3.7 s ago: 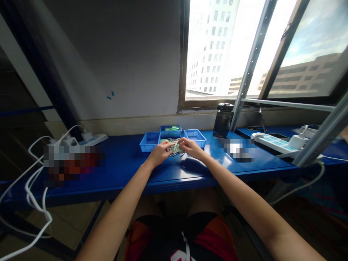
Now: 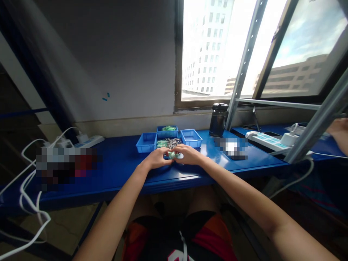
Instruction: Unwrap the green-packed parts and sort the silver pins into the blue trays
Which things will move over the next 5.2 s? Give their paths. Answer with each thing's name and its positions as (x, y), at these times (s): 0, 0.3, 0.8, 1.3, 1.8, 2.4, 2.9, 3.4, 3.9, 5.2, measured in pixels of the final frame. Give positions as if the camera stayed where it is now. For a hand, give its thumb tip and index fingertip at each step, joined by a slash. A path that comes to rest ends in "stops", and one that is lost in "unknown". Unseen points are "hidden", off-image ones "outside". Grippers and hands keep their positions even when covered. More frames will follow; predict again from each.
small green plastic packet: (172, 154) (171, 157) (172, 157) (172, 157) (174, 155) (171, 150) (169, 146) (169, 147) (169, 147) (173, 152)
left hand: (172, 161)/(174, 153) (173, 163)/(173, 157) (171, 162)/(170, 161) (172, 162)/(173, 157) (172, 156)/(172, 157) (168, 148)/(167, 154) (163, 143)/(164, 148) (163, 143)/(163, 149) (165, 144)/(164, 151) (172, 158)/(169, 156)
right hand: (176, 159)/(171, 153) (176, 161)/(171, 156) (174, 163)/(172, 157) (175, 160)/(172, 158) (182, 154)/(174, 154) (180, 153)/(175, 151) (175, 156)/(176, 152) (177, 154)/(177, 156) (182, 149)/(180, 149) (175, 155)/(177, 154)

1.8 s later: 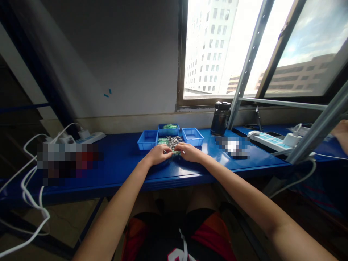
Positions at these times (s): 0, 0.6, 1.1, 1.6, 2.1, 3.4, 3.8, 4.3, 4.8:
small green plastic packet: (175, 152) (172, 147) (170, 143) (170, 144) (171, 145) (174, 149) stops
left hand: (173, 154)/(173, 154) (169, 146)/(168, 151) (164, 140)/(165, 145) (164, 141)/(164, 147) (166, 142)/(165, 148) (173, 155)/(170, 154) (172, 154)/(172, 151) stops
right hand: (183, 152)/(175, 152) (181, 150)/(176, 148) (176, 154)/(177, 149) (178, 152)/(178, 154) (183, 147)/(181, 146) (176, 153)/(178, 152) stops

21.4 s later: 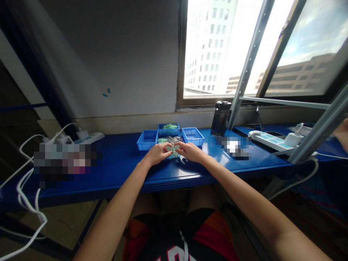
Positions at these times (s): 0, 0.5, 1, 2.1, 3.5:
small green plastic packet: (173, 150) (172, 150) (175, 149) (174, 143) (173, 146)
left hand: (172, 152)/(173, 148) (172, 153)/(173, 148) (173, 153)/(173, 148) (169, 142)/(171, 149) (172, 151)/(175, 152)
right hand: (177, 151)/(173, 146) (177, 151)/(173, 145) (176, 151)/(174, 146) (181, 145)/(179, 145) (175, 150)/(178, 153)

